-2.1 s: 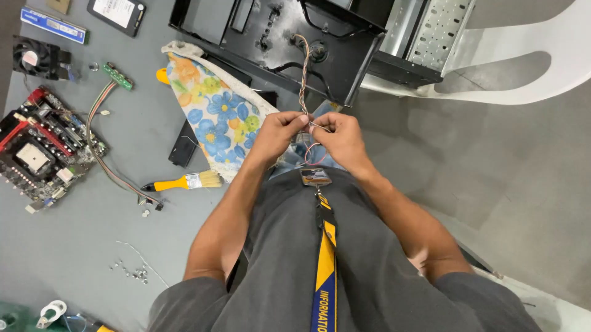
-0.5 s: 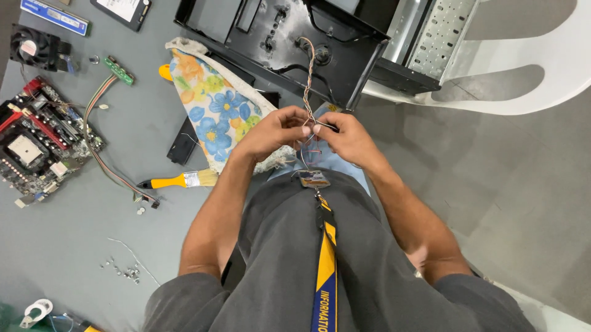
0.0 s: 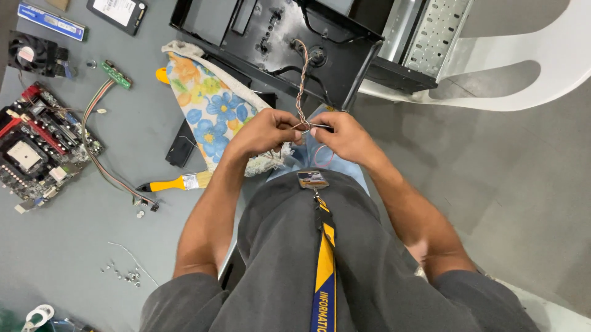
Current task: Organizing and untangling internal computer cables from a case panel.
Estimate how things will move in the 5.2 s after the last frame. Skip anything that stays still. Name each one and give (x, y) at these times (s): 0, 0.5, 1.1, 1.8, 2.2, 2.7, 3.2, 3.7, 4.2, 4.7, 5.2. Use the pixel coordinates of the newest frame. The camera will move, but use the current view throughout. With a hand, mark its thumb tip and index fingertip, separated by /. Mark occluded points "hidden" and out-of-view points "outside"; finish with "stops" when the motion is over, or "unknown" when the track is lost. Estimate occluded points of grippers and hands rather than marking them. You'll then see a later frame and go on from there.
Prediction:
twisted multicolored wire bundle: (300, 107) (299, 107) (298, 107) (300, 105) (299, 105) (285, 113) (307, 104) (292, 97) (285, 94) (284, 96) (288, 99)
black computer case front panel: (276, 39) (276, 39) (276, 39) (276, 39) (276, 39) (276, 39) (250, 54) (247, 50) (237, 41) stops
left hand: (300, 137)/(304, 131) (298, 130)/(306, 123) (296, 117)/(300, 127) (309, 119)/(305, 122) (288, 115)/(301, 111) (292, 128)/(299, 129) (309, 129)/(311, 138) (292, 125)/(293, 135) (285, 118)/(292, 125) (292, 115)/(300, 118) (299, 117)/(300, 120)
right hand: (314, 131)/(307, 128) (311, 127)/(305, 124) (310, 127)/(304, 122) (310, 127)/(305, 122) (310, 124)/(309, 119) (321, 122)/(315, 136) (301, 102)/(302, 105) (288, 86)/(291, 94) (282, 85)/(284, 93) (302, 128)/(300, 127) (312, 133)/(309, 133)

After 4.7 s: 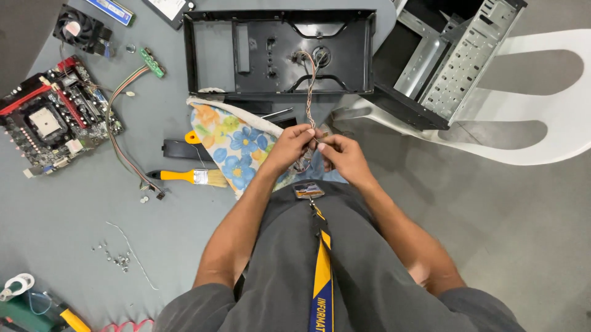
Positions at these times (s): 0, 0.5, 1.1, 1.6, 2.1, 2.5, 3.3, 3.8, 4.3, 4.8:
left hand: (313, 132)/(320, 136) (321, 135)/(321, 138) (327, 130)/(324, 135) (332, 134)/(332, 129) (323, 139)/(328, 129) (320, 139)/(323, 131) (312, 117)/(310, 119) (319, 122)/(316, 121) (299, 145)/(302, 136) (272, 174)/(275, 160)
right hand: (320, 146)/(318, 144) (330, 153)/(327, 151) (328, 151)/(326, 147) (323, 146)/(324, 146) (331, 137)/(328, 134) (328, 143)/(325, 139) (322, 173)/(321, 177) (330, 113)/(325, 114) (305, 95)/(301, 102) (304, 95)/(301, 103)

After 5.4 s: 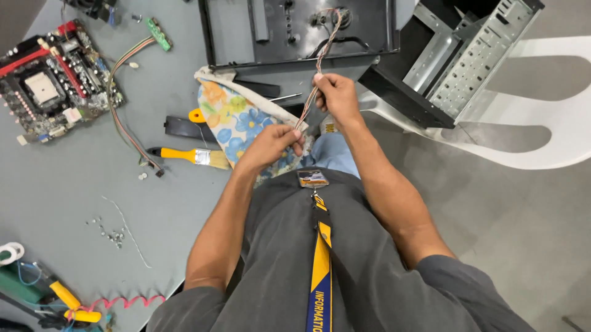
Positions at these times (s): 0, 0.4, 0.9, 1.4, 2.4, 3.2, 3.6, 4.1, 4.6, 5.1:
twisted multicolored wire bundle: (316, 85) (308, 87) (304, 88) (307, 88) (308, 89) (317, 87) (335, 86) (340, 82) (337, 83) (329, 82)
black computer case front panel: (297, 30) (297, 30) (297, 30) (297, 30) (297, 30) (297, 30) (302, 15) (305, 15) (297, 17) (297, 17)
left hand: (300, 132)/(304, 143) (290, 148)/(301, 158) (281, 158)/(291, 162) (289, 165)/(284, 170) (258, 151)/(263, 143) (322, 72)/(320, 77) (335, 65)/(338, 69) (346, 26)/(342, 46) (339, 14)/(342, 32) (339, 95)/(332, 104)
right hand: (317, 77)/(313, 85) (310, 76)/(306, 84) (306, 76)/(303, 85) (307, 81)/(305, 90) (312, 82)/(310, 89) (313, 92)/(311, 97) (334, 124)/(336, 120) (340, 121)/(341, 128) (336, 116)/(337, 124) (333, 121)/(335, 115)

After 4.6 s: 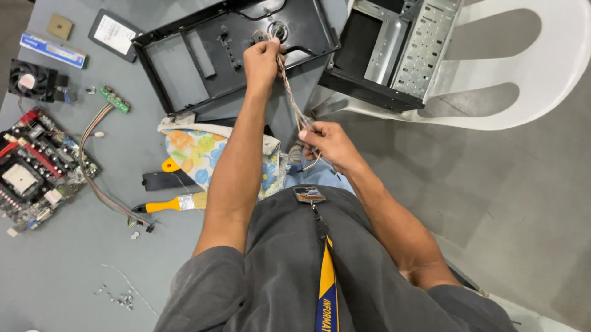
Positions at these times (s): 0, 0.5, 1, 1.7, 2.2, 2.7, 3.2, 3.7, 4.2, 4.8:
twisted multicolored wire bundle: (293, 101) (284, 103) stops
left hand: (276, 38)/(284, 53) (298, 112)/(294, 122) (294, 110)/(294, 118) (289, 115)/(288, 119) (289, 114)/(289, 120) (288, 115)/(289, 122) (299, 115)/(301, 121) (291, 120)/(289, 124) (286, 114)/(287, 120) (292, 115)/(295, 117)
right hand: (300, 134)/(303, 140) (298, 139)/(300, 132) (294, 129)/(294, 127) (310, 143)/(309, 133) (305, 133)/(301, 136) (317, 151)/(311, 146) (314, 133)/(314, 137) (322, 137)/(323, 139) (324, 137)/(320, 148) (326, 158)/(315, 157)

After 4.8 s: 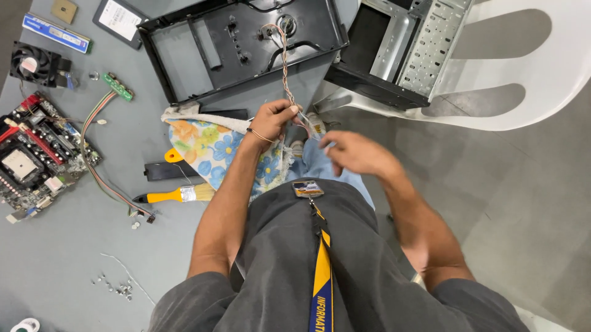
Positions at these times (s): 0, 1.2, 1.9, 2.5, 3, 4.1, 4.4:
left hand: (297, 108)/(300, 111) (293, 122)/(291, 115) (292, 119)/(293, 111) (292, 113)/(293, 108) (297, 116)/(295, 112) (280, 111)/(286, 112) (281, 126)/(286, 120)
right hand: (330, 152)/(319, 151) (304, 119)/(301, 119) (306, 117)/(306, 117) (305, 113)/(298, 108) (302, 123)/(297, 118) (295, 117)/(296, 121) (296, 115)/(294, 120)

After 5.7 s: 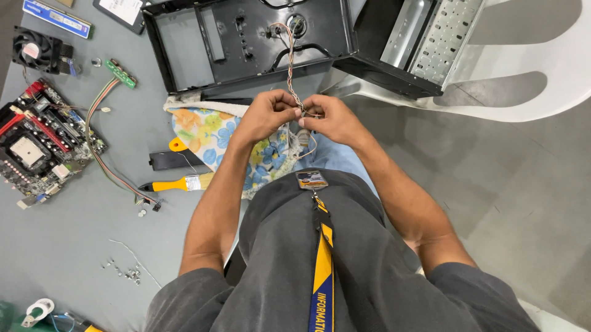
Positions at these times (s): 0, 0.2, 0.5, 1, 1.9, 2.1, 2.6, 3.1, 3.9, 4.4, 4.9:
left hand: (300, 113)/(300, 105) (298, 124)/(303, 111) (291, 122)/(295, 119) (301, 131)/(301, 123) (291, 122)/(298, 122) (292, 115)/(295, 121) (302, 114)/(299, 114) (306, 114)/(301, 109) (302, 124)/(298, 108) (293, 124)/(296, 122) (299, 126)/(300, 122)
right hand: (299, 125)/(295, 112) (301, 123)/(298, 115) (305, 125)/(299, 118) (302, 126)/(303, 122) (303, 122)/(302, 118) (301, 124)/(300, 119) (323, 132)/(317, 127) (307, 147)/(305, 143) (303, 128)/(303, 130) (311, 134)/(308, 126) (330, 126)/(328, 126)

